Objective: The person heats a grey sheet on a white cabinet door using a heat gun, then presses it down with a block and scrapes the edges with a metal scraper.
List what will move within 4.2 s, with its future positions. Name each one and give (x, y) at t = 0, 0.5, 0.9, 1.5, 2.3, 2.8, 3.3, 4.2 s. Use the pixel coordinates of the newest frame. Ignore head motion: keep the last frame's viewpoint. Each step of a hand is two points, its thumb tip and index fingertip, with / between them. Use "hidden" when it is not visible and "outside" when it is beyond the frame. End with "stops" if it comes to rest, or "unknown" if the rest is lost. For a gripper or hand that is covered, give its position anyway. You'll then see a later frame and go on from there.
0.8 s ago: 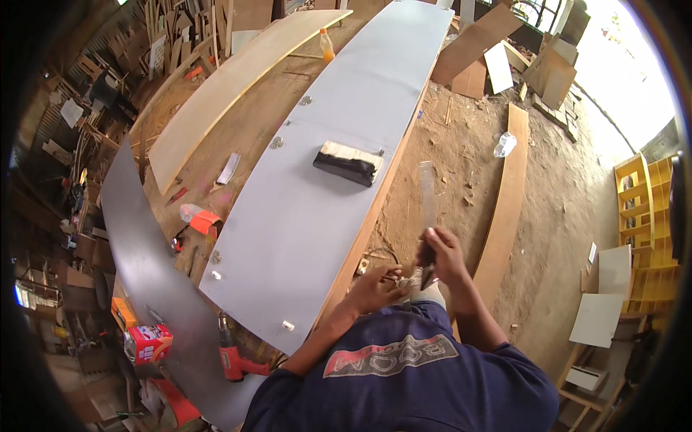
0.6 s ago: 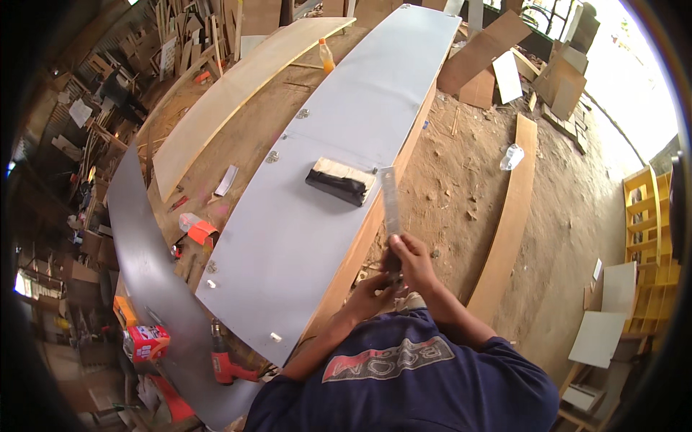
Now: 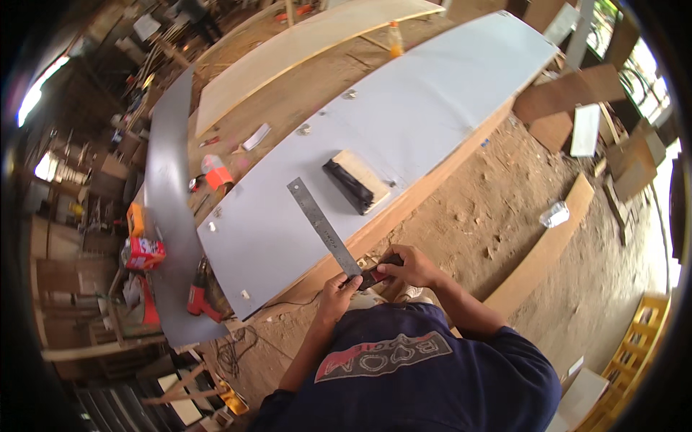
metal try square with red and black handle: (337, 248) (364, 171) (313, 109) (304, 92) stops
long white cabinet door with hinges: (362, 162) (362, 162) (362, 162) (362, 162) (358, 149) (373, 165) (372, 187) (249, 172)
wooden block with black cloth: (356, 181) (356, 181) (356, 181) (356, 181) (356, 181) (375, 189) (377, 194) (240, 167)
left hand: (360, 276)/(363, 276) (340, 262)/(349, 267) (333, 261)/(342, 263) (329, 268)/(335, 264) (319, 269)/(325, 260) (340, 286)/(344, 276) (333, 325)/(348, 318) (233, 220)/(200, 217)
right hand: (382, 268)/(384, 262) (409, 188)/(414, 186) (350, 107)/(353, 107) (327, 89)/(330, 90) (460, 145)/(453, 153) (474, 142)/(467, 150) (506, 115)/(499, 121) (440, 8)/(441, 25)

